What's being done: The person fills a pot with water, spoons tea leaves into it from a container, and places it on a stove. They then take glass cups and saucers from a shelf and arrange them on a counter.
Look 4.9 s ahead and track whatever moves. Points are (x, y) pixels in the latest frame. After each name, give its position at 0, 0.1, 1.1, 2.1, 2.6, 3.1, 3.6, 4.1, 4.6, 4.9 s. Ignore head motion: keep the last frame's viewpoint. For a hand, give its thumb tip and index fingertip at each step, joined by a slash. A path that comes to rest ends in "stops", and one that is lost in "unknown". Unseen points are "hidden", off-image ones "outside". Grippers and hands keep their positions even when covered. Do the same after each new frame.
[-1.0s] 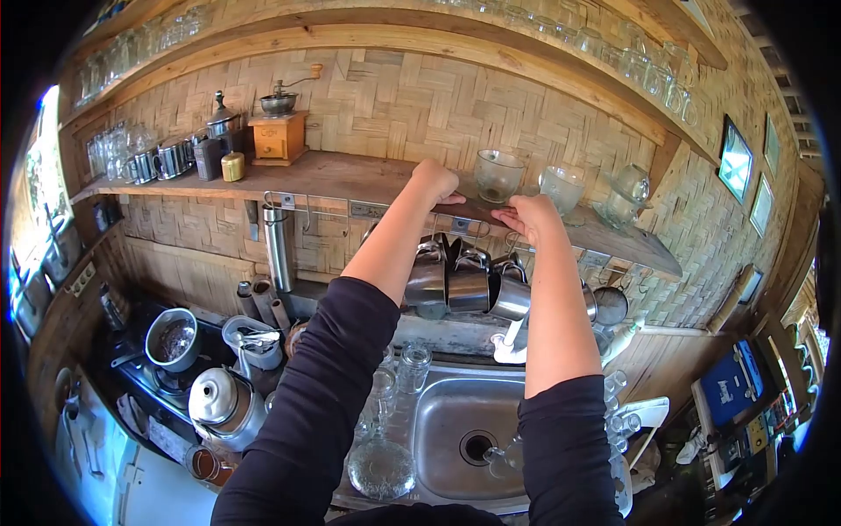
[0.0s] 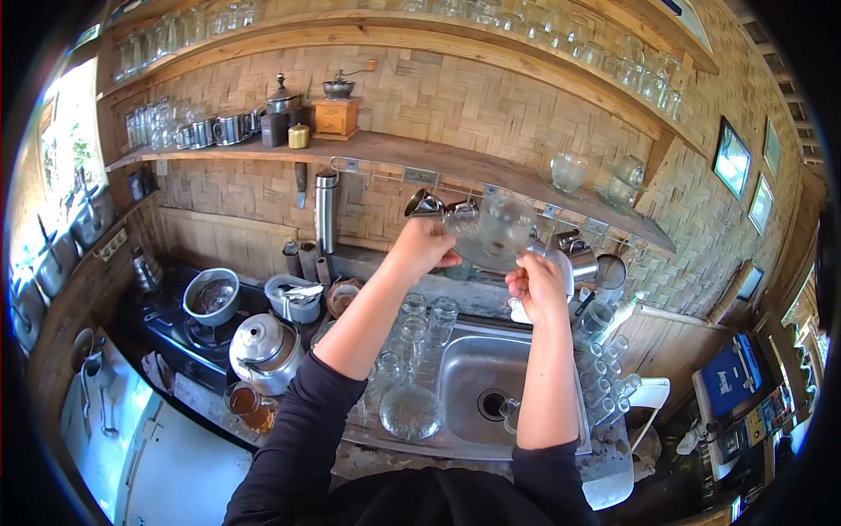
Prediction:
clear glass cup with saucer: (499, 233) (498, 266) (455, 390) (453, 396) (450, 396) (468, 421) outside hidden hidden hidden
left hand: (454, 239)/(456, 241) (450, 272)/(448, 271) (440, 365)/(451, 348) (436, 367)/(442, 356) (434, 365)/(443, 354) (446, 389)/(457, 379) (541, 493)/(548, 497) unknown
right hand: (520, 257)/(514, 258) (519, 294)/(514, 287) (478, 415)/(473, 396) (480, 417)/(471, 402) (484, 415)/(478, 395) (496, 446)/(495, 423) outside unknown

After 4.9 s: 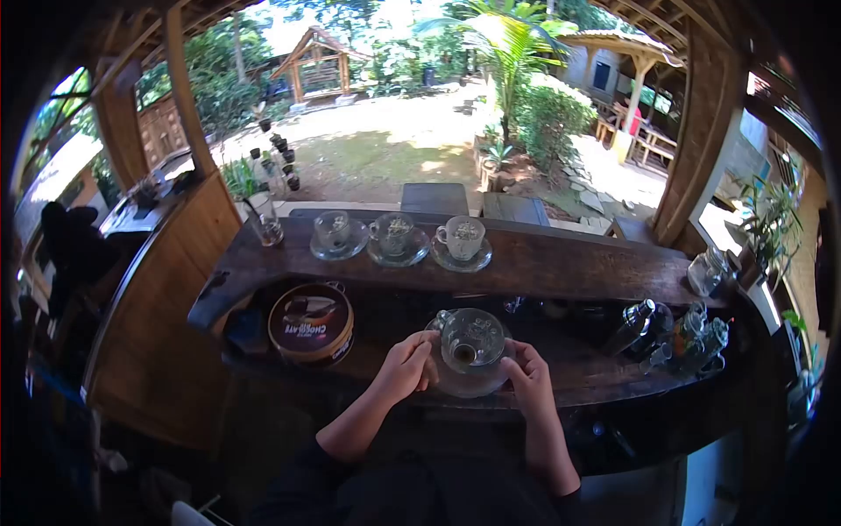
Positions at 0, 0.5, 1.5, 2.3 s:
clear glass cup with saucer: (469, 348) (519, 274) (524, 250) (524, 250)
left hand: (428, 342)/(440, 336) (489, 283)/(487, 273) (505, 268)/(503, 265) (506, 272)/(503, 268)
right hand: (504, 357)/(504, 341) (546, 281)/(545, 279) (545, 249)/(543, 251) (556, 251)/(560, 248)

